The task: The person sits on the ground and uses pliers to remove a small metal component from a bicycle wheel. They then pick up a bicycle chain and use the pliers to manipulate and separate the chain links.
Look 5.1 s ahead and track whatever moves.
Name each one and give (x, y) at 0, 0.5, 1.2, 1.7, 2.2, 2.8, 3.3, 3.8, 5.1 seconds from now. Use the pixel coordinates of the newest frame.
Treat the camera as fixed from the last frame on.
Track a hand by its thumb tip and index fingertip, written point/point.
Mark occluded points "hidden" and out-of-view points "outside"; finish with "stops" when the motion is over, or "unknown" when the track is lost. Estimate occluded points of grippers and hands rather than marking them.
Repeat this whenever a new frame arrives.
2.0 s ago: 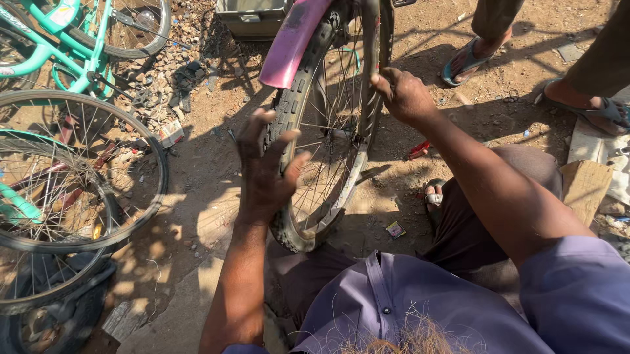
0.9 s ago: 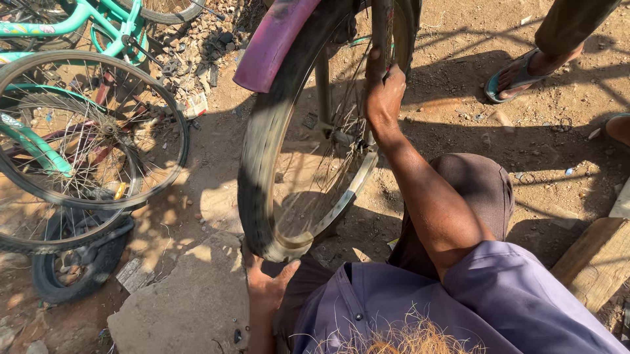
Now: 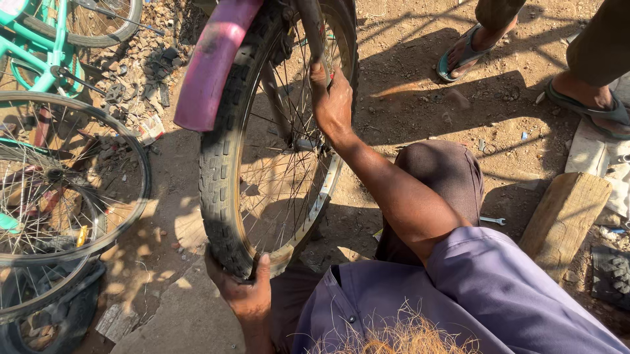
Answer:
bicycle with pink mudguard: (285, 128) (278, 126) (275, 123) (270, 134) (286, 142) (262, 141) stops
red-handled pliers: (420, 151) (420, 151) (420, 151) (420, 151) (420, 151) (420, 151) (422, 152) (421, 174) (312, 256)
small silver wrench: (492, 220) (492, 220) (492, 220) (492, 220) (492, 220) hidden hidden hidden (370, 218)
left hand: (261, 251)/(213, 244) (212, 236)/(186, 221) (164, 200)/(153, 186) (164, 200)/(145, 189) (210, 258)/(197, 257) (236, 304)/(247, 304) (231, 300)/(232, 292) (290, 255)/(283, 250) (320, 234)/(305, 226)
right hand: (314, 64)/(321, 77) (376, 31)/(382, 24) (466, 147)/(451, 146) (490, 272)/(496, 271) (465, 242)/(472, 234) (471, 198)/(472, 187) (445, 146)/(447, 149) (422, 172)/(425, 181) (367, 234)/(368, 215)

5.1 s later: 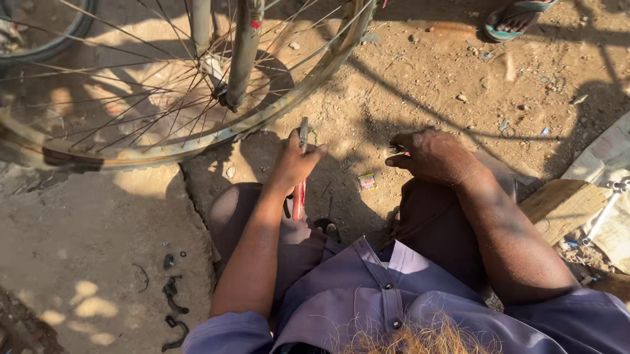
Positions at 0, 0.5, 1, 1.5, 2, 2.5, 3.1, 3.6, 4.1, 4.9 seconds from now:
red-handled pliers: (300, 172) (285, 169) (294, 167) (350, 137) (407, 99) (598, 154) (502, 140) (366, 104) (571, 70) (562, 269)
screwdriver with reddish-brown handle: (217, 28) (217, 28) (217, 28) (217, 28) (217, 28) (205, 35) (227, 69) (344, 122) (527, 108) outside
small silver wrench: (394, 149) (405, 133) (422, 129) (375, 162) hidden hidden hidden hidden hidden hidden
left hand: (326, 148)/(307, 134) (316, 141)/(305, 127) (320, 137)/(312, 135) (342, 118)/(351, 124) (288, 72)/(275, 59) (243, 74)/(225, 50) (223, 74)/(211, 72) (304, 144)/(301, 127) (364, 162)/(346, 117) (309, 175)/(301, 149)
right hand: (389, 164)/(393, 145) (396, 145)/(397, 134) (400, 140)/(406, 129) (352, 177)/(366, 165) (389, 130)/(395, 135) (569, 191)/(568, 186) (472, 159)/(469, 169) (363, 126)/(355, 127) (553, 105)/(528, 103) (555, 260)/(552, 262)

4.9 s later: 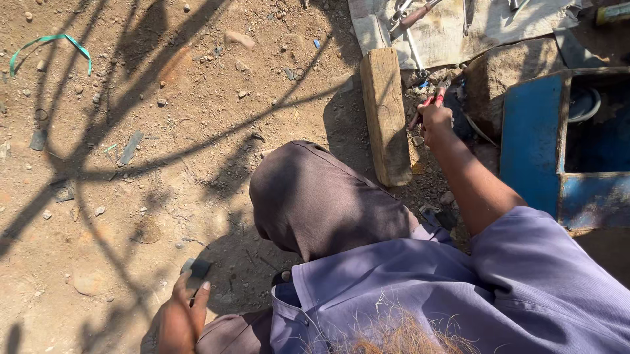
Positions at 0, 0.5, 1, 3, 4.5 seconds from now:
red-handled pliers: (436, 98) (397, 103) (399, 112) hidden hidden
left hand: (205, 285)/(182, 273) (204, 284)/(180, 272) (201, 288)/(177, 276) (222, 348)/(215, 336) outside
right hand: (421, 105)/(422, 108) (378, 133)/(407, 126) (578, 58)/(592, 45) (251, 168)/(235, 144) outside

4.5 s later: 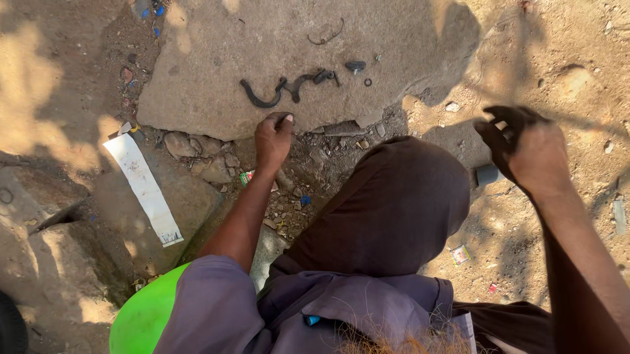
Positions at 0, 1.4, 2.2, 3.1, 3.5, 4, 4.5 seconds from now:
curved dark metal brake arm: (262, 99) (253, 95) (296, 105) (306, 93) (327, 97) (328, 102) (314, 96)
dark metal brake arm with pad: (309, 80) (309, 80) (300, 82) (326, 59) (352, 59) (355, 63) (343, 59)
left hand: (290, 116)/(290, 114) (282, 93)/(275, 87) (290, 102)/(280, 99) (313, 71)/(308, 64) (333, 67)/(334, 53) (330, 70)/(341, 53) (319, 65)/(324, 52)
right hand: (480, 129)/(488, 117) (358, 94)/(356, 88) (357, 106)/(359, 99) (359, 81)/(363, 71) (363, 83)/(372, 80) (373, 80)/(377, 72) (370, 58)/(374, 38)

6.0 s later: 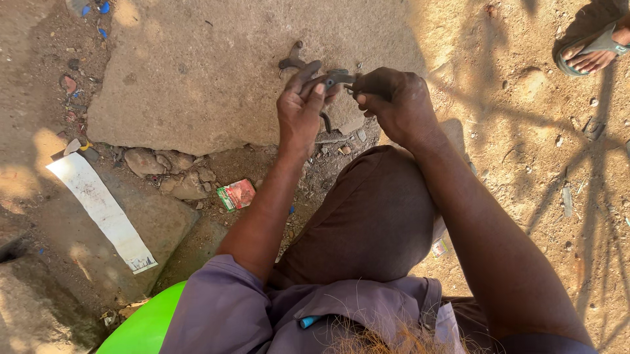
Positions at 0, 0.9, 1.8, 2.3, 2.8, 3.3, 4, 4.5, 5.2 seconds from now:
curved dark metal brake arm: (326, 116) (349, 121) (340, 100) (349, 87) (351, 101) (349, 86) (422, 37) (407, 30) (371, 14)
dark metal brake arm with pad: (320, 75) (296, 64) (346, 73) (339, 83) (345, 85) (340, 74) (422, 11) outside outside
left hand: (322, 87)/(318, 67) (287, 76)/(278, 61) (330, 84)/(332, 74) (333, 81)/(337, 71) (336, 98)/(338, 76) (329, 80)/(315, 64) (424, 17)/(425, 15) (345, 8)/(350, 6) outside
right hand: (360, 95)/(359, 87) (357, 114)/(359, 104) (347, 104)/(352, 93) (350, 97)/(351, 84) (346, 100)/(350, 85) (355, 93)/(355, 77) (406, 62)/(445, 20) (364, 34)/(380, 4) (386, 48)/outside

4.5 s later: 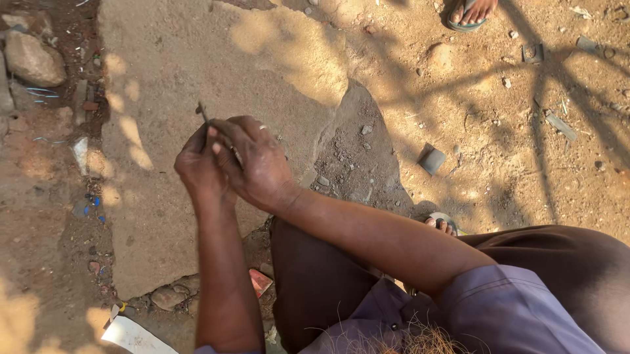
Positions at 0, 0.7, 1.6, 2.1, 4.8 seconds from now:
curved dark metal brake arm: (244, 127) (171, 160) (295, 102) (298, 108) hidden
dark metal brake arm with pad: (206, 120) (150, 136) (288, 100) (293, 90) hidden
left hand: (210, 129)/(216, 123) (152, 155)/(159, 141) (292, 100)/(294, 94) (292, 95)/(298, 88) (156, 107)/(162, 117)
right hand: (216, 147)/(217, 122) (186, 177)/(178, 141) (310, 101)/(312, 109) (330, 95)/(325, 104) (249, 156)/(255, 155)

